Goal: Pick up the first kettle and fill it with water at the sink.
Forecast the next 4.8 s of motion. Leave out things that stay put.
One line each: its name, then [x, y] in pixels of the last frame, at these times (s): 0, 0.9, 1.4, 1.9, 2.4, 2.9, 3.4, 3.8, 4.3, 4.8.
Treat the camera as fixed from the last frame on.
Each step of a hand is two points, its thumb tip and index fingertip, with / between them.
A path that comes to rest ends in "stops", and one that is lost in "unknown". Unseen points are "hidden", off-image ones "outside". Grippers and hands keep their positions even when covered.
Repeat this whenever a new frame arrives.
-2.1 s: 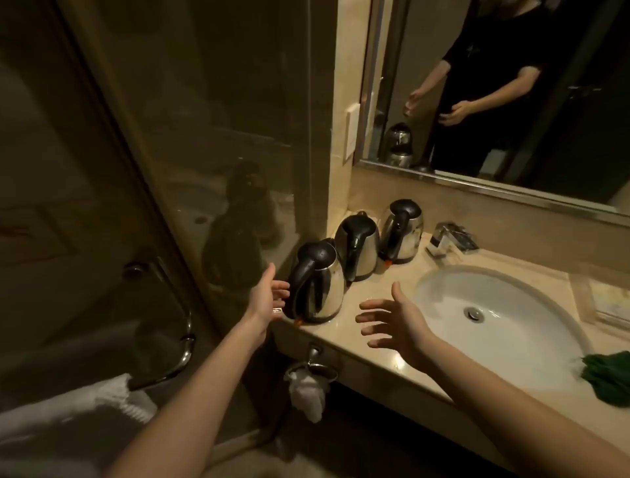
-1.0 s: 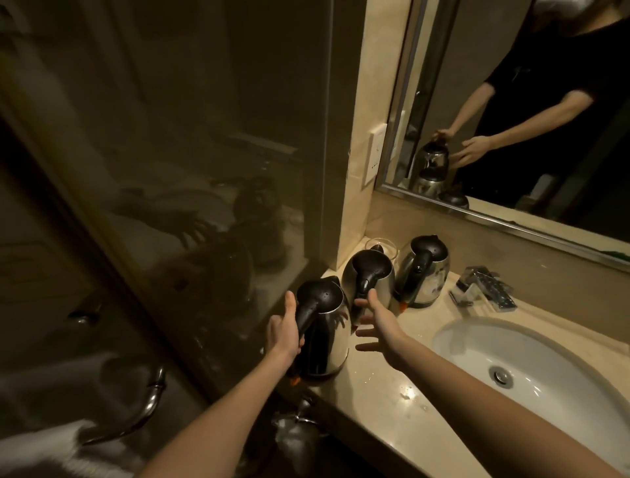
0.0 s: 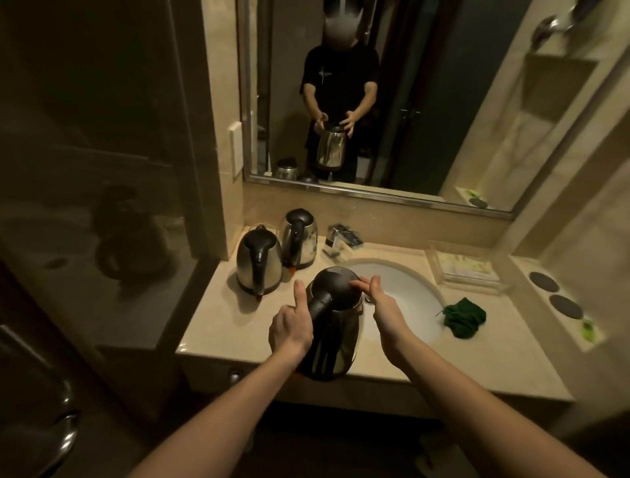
steel kettle with black lid and handle: [331, 323] [389, 289] [379, 282] [368, 281] [363, 276] [358, 270] stops
left hand: [294, 279]/[310, 312] [370, 243]/[382, 280] [352, 251]/[362, 276] [341, 254]/[352, 270] [337, 251]/[339, 268] [332, 255]/[345, 266] [331, 256]/[344, 272] [333, 254]/[346, 271] [331, 254]/[338, 275] [330, 253]/[344, 271]
right hand: [376, 275]/[346, 281] [451, 227]/[420, 234] [423, 217]/[397, 225] [395, 220]/[379, 232] [376, 222]/[365, 236] [362, 224]/[352, 236] [365, 224]/[353, 236] [364, 229]/[353, 241] stops

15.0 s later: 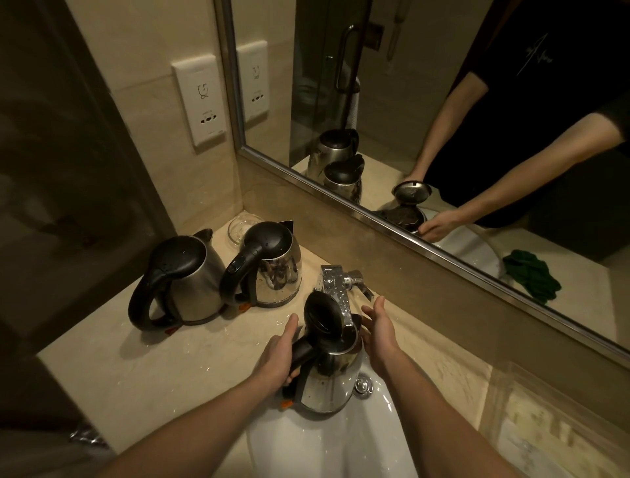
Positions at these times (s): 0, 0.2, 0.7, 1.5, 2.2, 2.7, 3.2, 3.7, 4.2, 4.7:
left hand: [295, 317]/[311, 339] [296, 315]/[310, 334] [294, 315]/[310, 347] [294, 316]/[304, 350] [295, 315]/[305, 357] [296, 317]/[309, 349] [297, 317]/[307, 358] stops

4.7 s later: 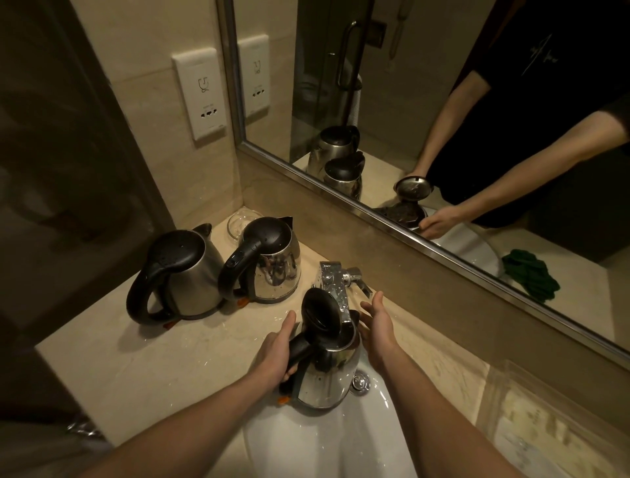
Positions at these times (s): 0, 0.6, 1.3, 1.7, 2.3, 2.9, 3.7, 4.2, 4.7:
right hand: [376, 291]/[354, 304] [377, 292]/[357, 304] [376, 291]/[355, 303] [375, 292]/[354, 303] [375, 292]/[354, 304] [376, 292]/[354, 304] [376, 294]/[355, 306] [378, 291]/[367, 302] [377, 288]/[366, 298]

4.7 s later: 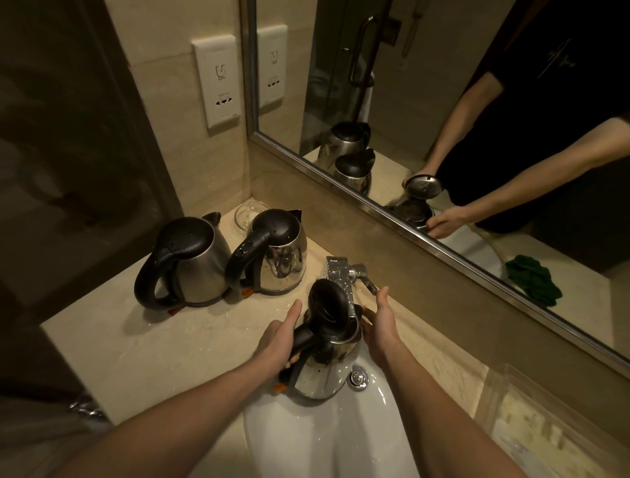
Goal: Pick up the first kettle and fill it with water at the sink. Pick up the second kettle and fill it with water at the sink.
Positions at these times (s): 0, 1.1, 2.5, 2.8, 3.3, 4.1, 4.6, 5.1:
steel kettle with black lid and handle: [326, 351] [324, 351] [319, 369] [315, 382] [281, 394] [181, 367] [98, 360] [38, 348]
left hand: [301, 300]/[303, 342] [298, 300]/[303, 341] [291, 315]/[297, 345] [286, 322]/[292, 346] [249, 315]/[247, 367] [119, 297]/[173, 324] [17, 295]/[98, 326] outside/[18, 336]
right hand: [383, 285]/[371, 295] [383, 287]/[367, 295] [382, 301]/[358, 313] [371, 313]/[353, 323] [289, 362]/[347, 291] [211, 316]/[282, 304] [175, 273]/[179, 274] [89, 254]/[111, 267]

